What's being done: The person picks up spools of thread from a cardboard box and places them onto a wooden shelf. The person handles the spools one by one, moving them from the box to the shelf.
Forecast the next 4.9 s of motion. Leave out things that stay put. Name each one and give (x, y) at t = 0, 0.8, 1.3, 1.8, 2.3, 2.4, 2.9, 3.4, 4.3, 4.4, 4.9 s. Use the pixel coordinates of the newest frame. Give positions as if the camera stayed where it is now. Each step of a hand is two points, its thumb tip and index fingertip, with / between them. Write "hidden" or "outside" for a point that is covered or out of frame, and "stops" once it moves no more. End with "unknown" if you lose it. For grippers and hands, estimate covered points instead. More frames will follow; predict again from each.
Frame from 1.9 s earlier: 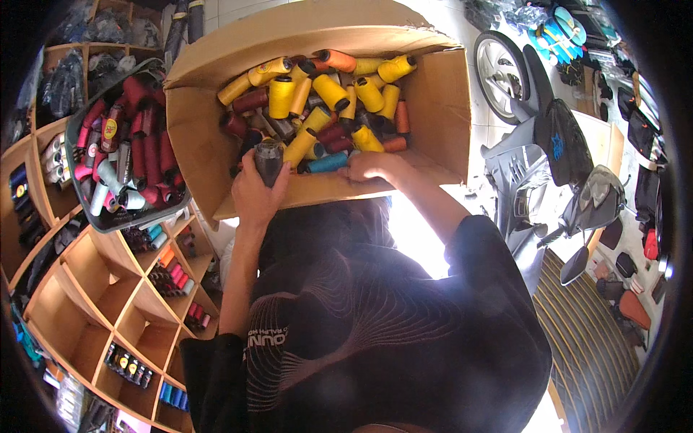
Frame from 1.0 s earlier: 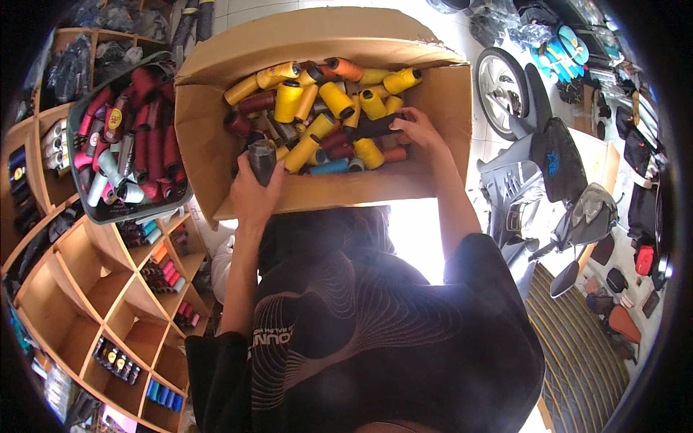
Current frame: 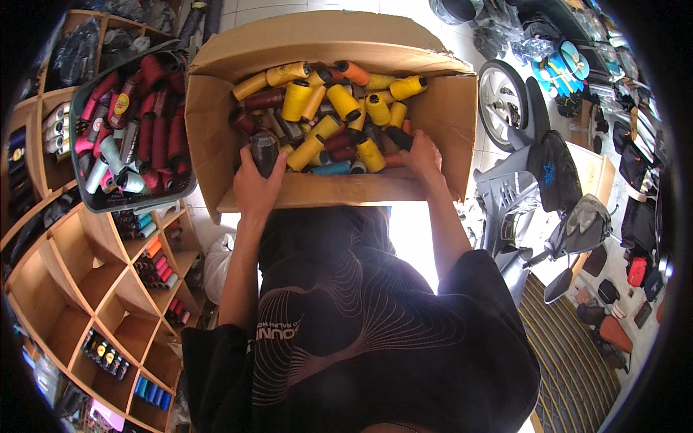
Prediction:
plastic-wrapped black thread spool: (264, 153) (271, 199) (284, 214) (280, 214) (282, 207) (281, 206) (282, 204) stops
orange thread spool: (353, 73) (353, 73) (353, 73) (353, 73) (353, 73) (353, 73) (353, 73) (353, 73) (353, 83) (351, 89) (344, 110)
yellow thread spool: (296, 101) (296, 101) (296, 101) (296, 101) (296, 101) (296, 101) (296, 101) (295, 101) (270, 115) stops
yellow thread spool: (343, 103) (343, 103) (343, 103) (343, 103) (343, 103) (343, 103) (343, 103) (343, 103) (341, 142) (341, 147) (340, 167)
teal thread spool: (331, 168) hidden hidden (343, 169) (378, 164) (363, 166) stops
left hand: (283, 156)/(255, 149) (288, 212)/(270, 183) (297, 225)/(281, 198) (294, 220)/(274, 201) (297, 215)/(278, 193) (297, 214)/(278, 192) (297, 212)/(279, 189) stops
right hand: (400, 150)/(412, 134) (311, 176)/(307, 171) (310, 191)/(303, 171) (310, 176)/(309, 164) (370, 146)/(370, 146) (381, 138)/(383, 138) (377, 140)/(379, 141) (302, 121)/(302, 92) (336, 124)/(338, 106) (338, 104)/(343, 80) (338, 166)/(344, 147)

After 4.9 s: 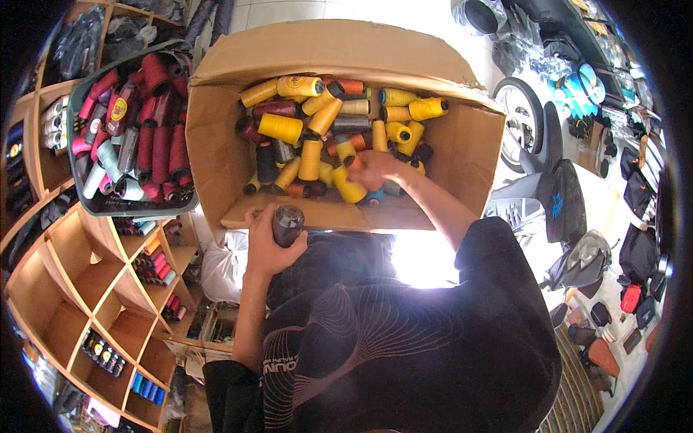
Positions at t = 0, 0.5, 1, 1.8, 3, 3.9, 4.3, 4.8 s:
plastic-wrapped black thread spool: (287, 225) (286, 225) (287, 225) (241, 205) (320, 184) (250, 159) (313, 157) (322, 163)
black thread spool: (422, 152) (422, 152) (422, 152) (422, 152) (422, 152) (412, 149) (406, 148) (354, 151)
orange thread spool: (360, 129) (350, 157) stops
gray-brown thread spool: (351, 124) (351, 124) (351, 124) (381, 129) (359, 118) stops
left hand: (302, 235)/(283, 212) (300, 237)/(280, 209) (300, 236)/(277, 208) (256, 193)/(246, 188) (339, 178)/(330, 171) (263, 145)/(258, 142) (311, 143)/(329, 139) (308, 149)/(328, 139)
right hand: (347, 184)/(353, 162) (355, 134)/(360, 123) (352, 133)/(356, 115) (375, 138)/(395, 137) (404, 162)/(408, 150) (413, 151)/(424, 144) (412, 153)/(407, 142) (349, 176)/(359, 154)

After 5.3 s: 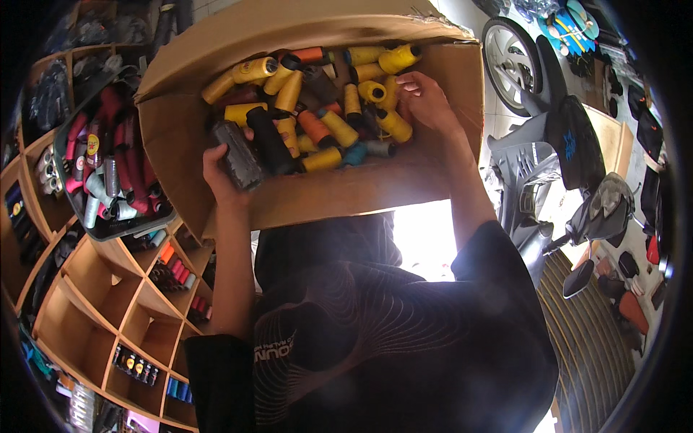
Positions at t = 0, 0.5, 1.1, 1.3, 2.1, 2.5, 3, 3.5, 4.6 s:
plastic-wrapped black thread spool: (238, 155) (237, 157) (250, 167) (244, 165) (273, 158) (263, 148) (260, 154) (256, 152) (268, 167)
black thread spool: (271, 141) (274, 137) (289, 162) (288, 152) (319, 138) (292, 118) (303, 130) (287, 118) (297, 153)
left hand: (221, 146)/(252, 134) (209, 153)/(234, 127) (233, 165)/(265, 136) (221, 157)/(248, 123) (264, 152)/(281, 118) (260, 141)/(264, 108) (247, 145)/(264, 114) (241, 143)/(242, 117) (251, 168)/(285, 142)
right hand: (393, 93)/(392, 83) (287, 146)/(282, 147) (331, 133)/(331, 136) (342, 118)/(340, 120) (339, 112)/(337, 108) (313, 155)/(313, 148) (326, 112)/(323, 110) (305, 133)/(304, 133) (299, 114)/(296, 128)

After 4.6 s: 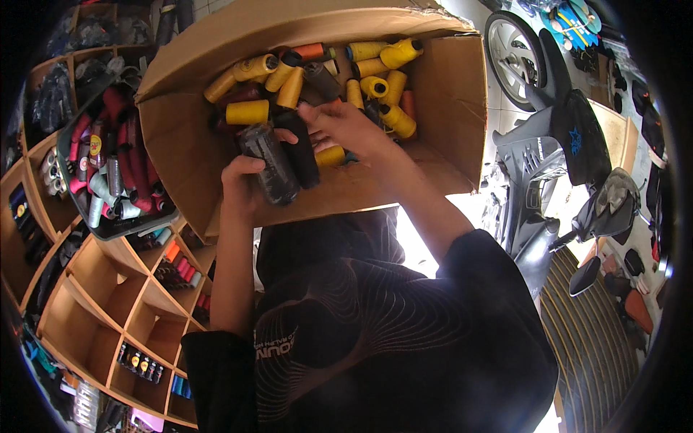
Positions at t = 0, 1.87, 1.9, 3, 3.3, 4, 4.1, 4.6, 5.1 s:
plastic-wrapped black thread spool: (269, 163) (208, 229) (208, 224) (198, 239) (198, 243) (203, 236) (204, 238) (195, 232) (244, 183)
black thread spool: (298, 149) (225, 210) (225, 203) (214, 218) (213, 222) (219, 215) (220, 218) (212, 210) (218, 203)
navy thread spool with pink core: hidden (245, 153) (245, 153) (245, 153) (245, 153) (242, 151) (245, 149) (253, 136) (277, 158)
gray-brown thread spool: (322, 80) (322, 80) (322, 80) (342, 71) (348, 70) stops
left hand: (251, 165)/(286, 138) (189, 227)/(195, 198) (190, 225)/(197, 196) (177, 240)/(195, 214) (176, 244)/(194, 219) (184, 235)/(198, 213) (186, 235)/(200, 214) (176, 229)/(198, 202) (217, 182)/(259, 127)
right hand: (300, 110)/(297, 124) (268, 122)/(265, 102) (259, 125)/(249, 104) (300, 98)/(281, 79) (309, 141)/(293, 122) (250, 147)/(265, 136) (236, 157)/(255, 144) (258, 130)/(267, 129) (280, 163)/(294, 142)

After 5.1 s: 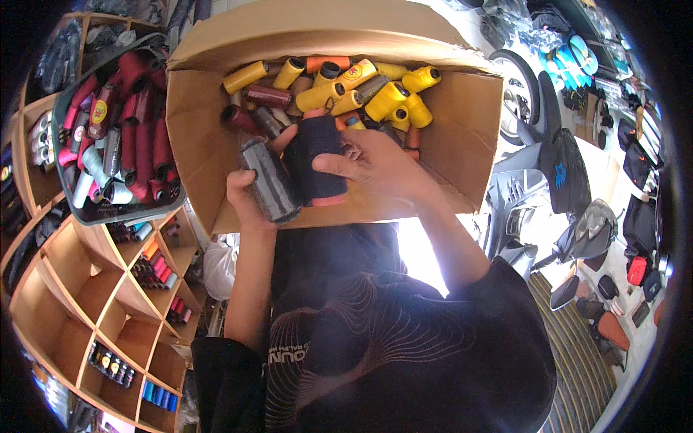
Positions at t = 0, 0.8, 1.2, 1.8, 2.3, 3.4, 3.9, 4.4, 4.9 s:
plastic-wrapped black thread spool: (271, 181) (211, 223) hidden hidden hidden (292, 227) (265, 346) (262, 369) (237, 373)
black thread spool: (237, 198) (244, 189) (231, 232) (243, 213) (241, 205) hidden (258, 340) (255, 364) (224, 368)
navy thread spool with pink core: (322, 158) (238, 222) (213, 271) (226, 243) (224, 238) (306, 229) (254, 361) (245, 376) (214, 388)
left hand: (245, 174)/(292, 126) (218, 246)/(231, 188) (189, 246)/(214, 230) (199, 221)/(215, 220) (201, 211)/(213, 201) (296, 214)/(285, 176) (254, 353)/(234, 325) (251, 376)/(242, 356) (230, 382)/(216, 358)
right hand: (316, 165)/(323, 148) (255, 264)/(263, 206) (290, 166)/(298, 160) (299, 190)/(309, 178) (332, 107)/(321, 83) (296, 205)/(296, 171) (249, 340)/(241, 318) (239, 361)/(242, 350) (211, 374)/(212, 363)

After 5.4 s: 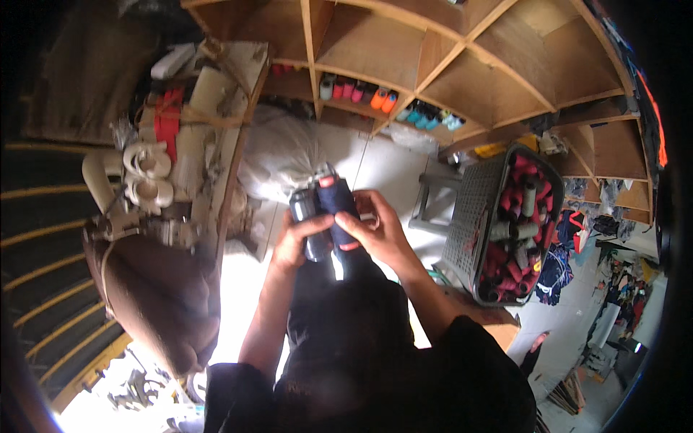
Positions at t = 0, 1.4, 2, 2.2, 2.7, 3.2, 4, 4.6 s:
plastic-wrapped black thread spool: (311, 224) (305, 137) (317, 92) (325, 85) (329, 100) (319, 119) (328, 41) outside
black thread spool: hidden (324, 126) (348, 86) (356, 79) (415, 83) outside outside outside
navy thread spool with pink core: (340, 212) outside stops
left hand: (328, 218)/(330, 198) (309, 123)/(321, 114) (297, 81)/(336, 68) (307, 70)/(346, 59) (337, 90)/(340, 85) (328, 110)/(329, 106) (330, 44)/(326, 35) outside
right hand: (339, 217)/(346, 197) outside (404, 58)/(411, 56) (364, 99)/(367, 89) (410, 86)/(426, 76) outside (451, 12)/(471, 16) (450, 12)/(472, 16)

